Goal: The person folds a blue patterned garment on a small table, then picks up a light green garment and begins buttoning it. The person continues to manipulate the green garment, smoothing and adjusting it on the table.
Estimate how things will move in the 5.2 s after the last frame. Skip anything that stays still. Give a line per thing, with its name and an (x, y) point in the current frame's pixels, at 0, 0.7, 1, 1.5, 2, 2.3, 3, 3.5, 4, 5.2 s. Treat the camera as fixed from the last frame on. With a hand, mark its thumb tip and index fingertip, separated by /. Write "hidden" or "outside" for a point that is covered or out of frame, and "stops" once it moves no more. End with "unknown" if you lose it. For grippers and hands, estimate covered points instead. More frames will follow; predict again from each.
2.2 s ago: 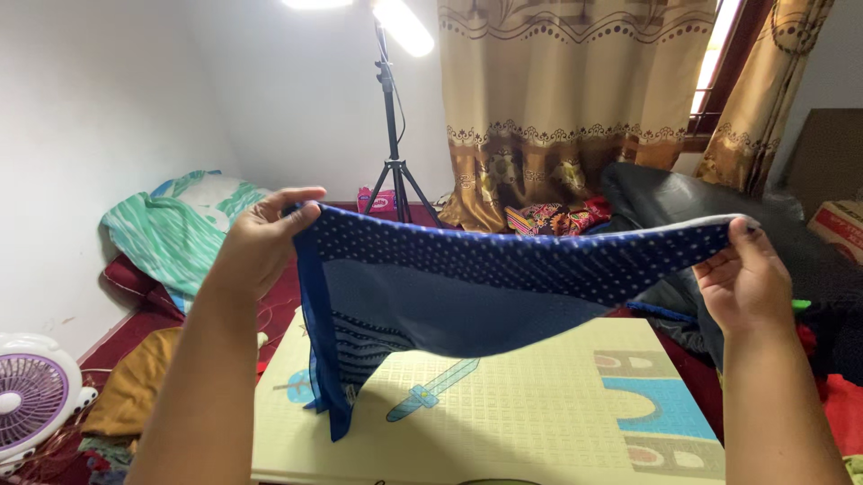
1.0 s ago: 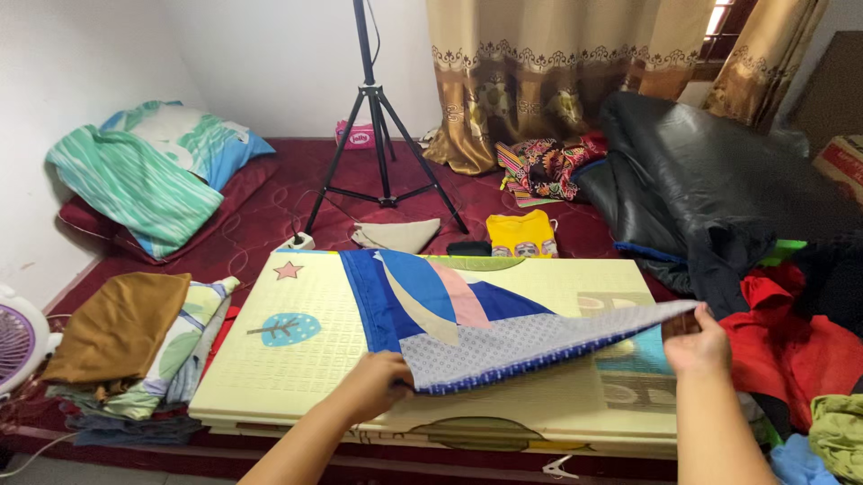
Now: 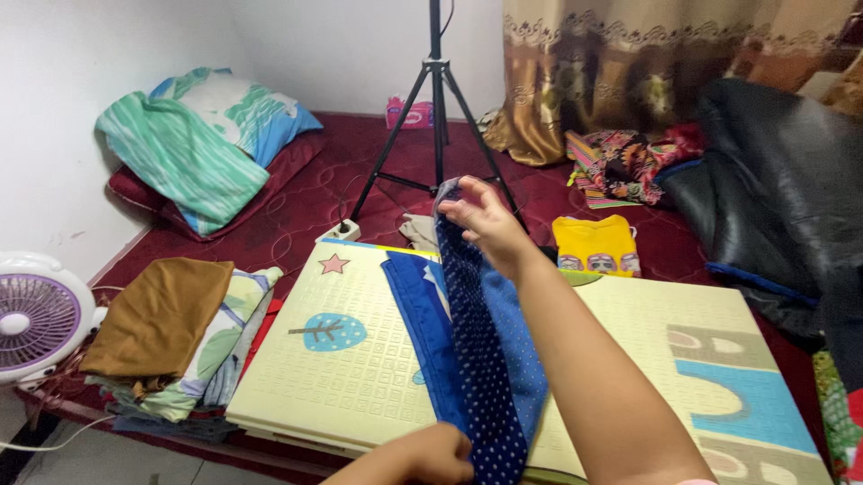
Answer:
blue patterned scarf: (483, 344) (477, 350) (475, 356) (482, 357) (474, 344) (514, 329) (507, 268) (534, 381) (498, 353) (511, 345)
left hand: (463, 473)/(459, 468) outside/(492, 401) (447, 483)/(504, 415) (493, 442)/(505, 420) (456, 366)/(457, 361) (456, 331)/(458, 311) (424, 256)/(407, 222) (510, 394)/(495, 378) (446, 278)/(411, 251) (563, 417)/(533, 333)
right hand: (463, 204)/(463, 186) (556, 359)/(534, 340) (553, 382)/(528, 360) (563, 388)/(553, 382) (562, 369)/(566, 361) (591, 319)/(578, 315) (645, 255)/(627, 238) (635, 368)/(612, 348) (623, 278)/(616, 262) (601, 365)/(606, 360)

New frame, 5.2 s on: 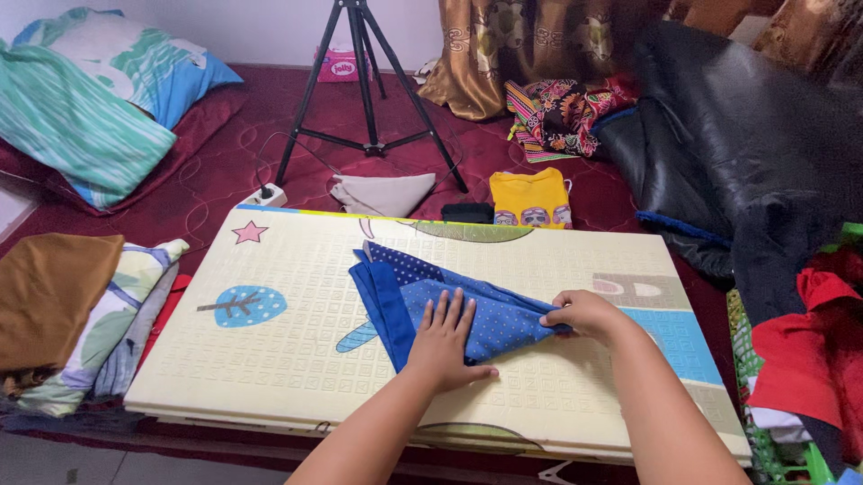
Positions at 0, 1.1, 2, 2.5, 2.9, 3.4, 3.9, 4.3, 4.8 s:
blue patterned scarf: (452, 307) (435, 295) (376, 321) (363, 268) (351, 282) (361, 213) (376, 161) (371, 172) (447, 187)
left hand: (500, 375)/(471, 294) (421, 283)/(443, 295) (394, 296)/(403, 294) (376, 264)/(393, 260) (367, 286)/(379, 287) (340, 232)/(326, 214) (350, 249)/(326, 219) (347, 254)/(324, 226) (463, 287)/(446, 245)
right hand: (541, 321)/(548, 316) (458, 271)/(450, 278) (429, 336)/(424, 317) (450, 257)/(431, 277) (419, 257)/(431, 238) (400, 225)/(426, 196) (406, 186)/(438, 161) (408, 215)/(430, 172) (508, 270)/(527, 214)

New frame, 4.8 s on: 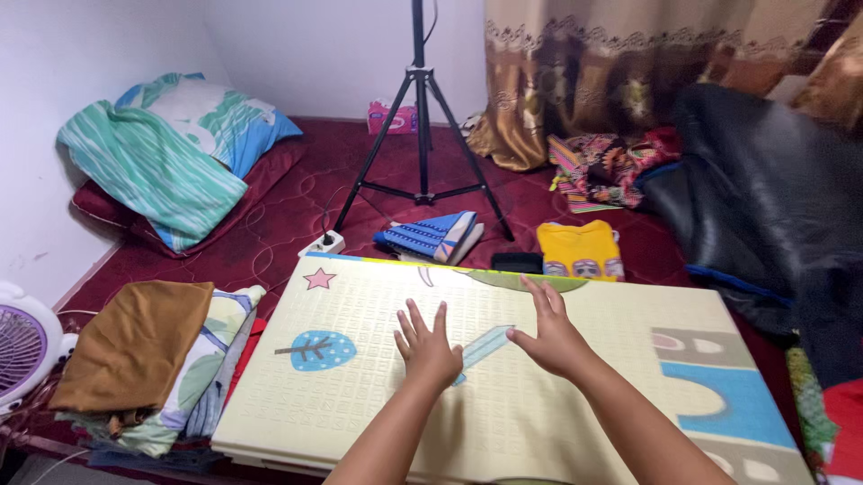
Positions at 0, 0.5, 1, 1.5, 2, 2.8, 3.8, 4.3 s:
light green buttoned shirt: hidden outside outside outside outside (628, 477) (430, 467) (463, 425)
left hand: (459, 350)/(440, 303) (614, 437)/(588, 367) (627, 422)/(603, 365) (641, 430)/(618, 377) (665, 447)/(617, 375) (402, 291)/(394, 294) (381, 310)/(406, 308) (377, 317)/(363, 313)
right hand: (508, 333)/(524, 273) (660, 390)/(677, 342) (771, 403)/(843, 391) (849, 443)/outside (720, 319)/(709, 311) (631, 353)/(622, 336) (484, 388)/(480, 349) (550, 307)/(531, 302)

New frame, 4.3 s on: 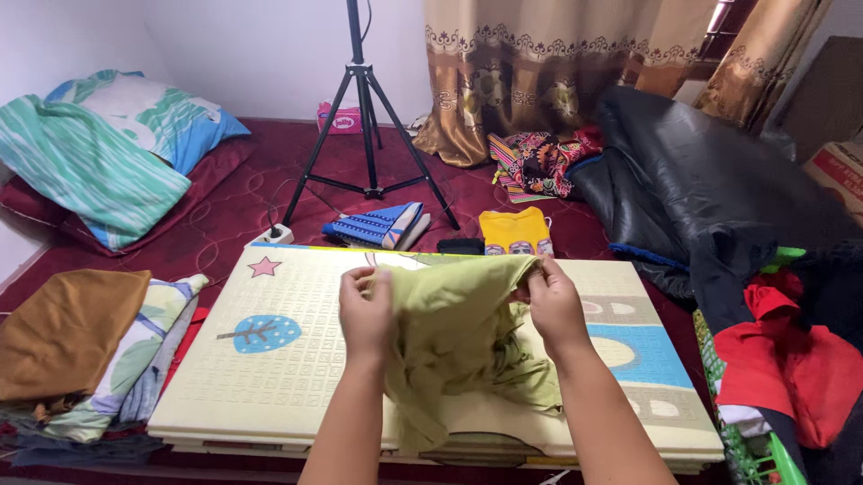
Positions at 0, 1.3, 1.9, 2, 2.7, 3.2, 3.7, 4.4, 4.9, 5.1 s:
light green buttoned shirt: (456, 330) (459, 318) (469, 357) (472, 345) (475, 347) (464, 361) (452, 377) (451, 371) (445, 372) (442, 370)
left hand: (385, 272)/(372, 273) (326, 269)/(338, 257) (421, 303)/(401, 287) (457, 314)/(422, 264) (403, 280)/(425, 272) (407, 279)/(413, 257) (450, 342)/(456, 328) (440, 340)/(425, 331) (442, 362)/(430, 382) (432, 352)/(433, 352)
right hand: (531, 266)/(515, 263) (606, 264)/(581, 254) (528, 302)/(526, 303) (533, 284)/(518, 286) (596, 251)/(585, 251) (488, 349)/(496, 339) (497, 375)/(483, 357) (479, 346)/(481, 337) (451, 357)/(452, 346) (456, 356)/(459, 352)

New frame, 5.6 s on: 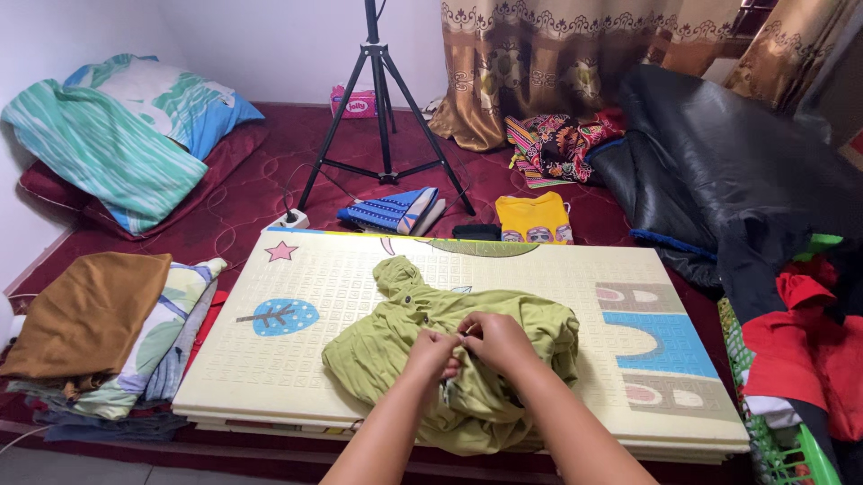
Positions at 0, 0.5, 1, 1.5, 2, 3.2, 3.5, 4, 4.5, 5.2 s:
left hand: (460, 338)/(444, 341) (451, 343)/(443, 348) (449, 318)/(448, 316) (446, 321)/(451, 322) (445, 319)/(440, 321) (459, 328)/(452, 313) (465, 324)/(456, 307) (460, 323)/(444, 308) (460, 326)/(448, 307) (462, 319)/(456, 322)
right hand: (466, 341)/(465, 330) (467, 329)/(468, 321) (464, 325)/(463, 311) (461, 325)/(461, 316) (474, 329)/(478, 320) (462, 318)/(460, 326) (470, 315)/(466, 321) (467, 316)/(466, 324) (459, 317)/(464, 321) (466, 317)/(486, 314)

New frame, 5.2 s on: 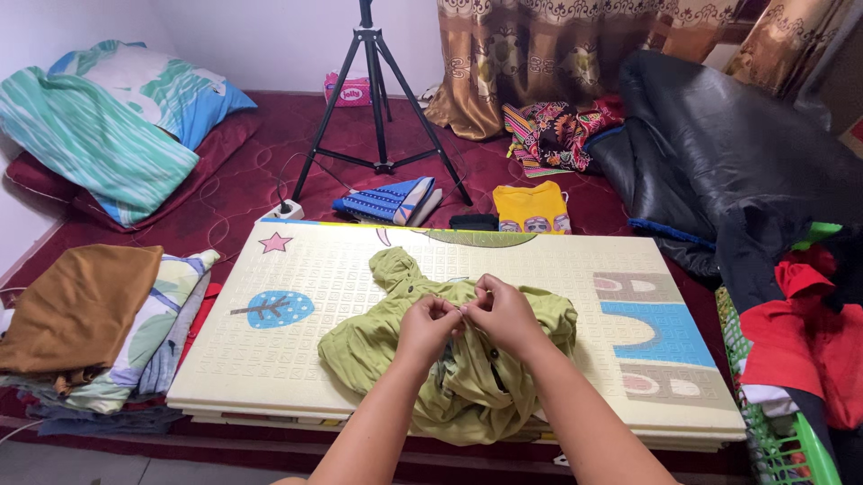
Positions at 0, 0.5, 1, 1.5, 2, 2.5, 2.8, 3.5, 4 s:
left hand: (459, 311)/(454, 313) (464, 321)/(449, 318) (473, 374)/(455, 364) (469, 361)/(461, 361) (465, 327)/(473, 325) (467, 332)/(454, 320) (469, 326)/(473, 329) (474, 338)/(471, 326) (476, 338)/(475, 318)
right hand: (464, 308)/(484, 305) (479, 335)/(482, 322) (493, 372)/(491, 354) (494, 360)/(497, 356) (483, 332)/(483, 327) (482, 329)/(482, 327) (484, 333)/(475, 338) (482, 328)/(479, 324) (480, 329)/(476, 324)

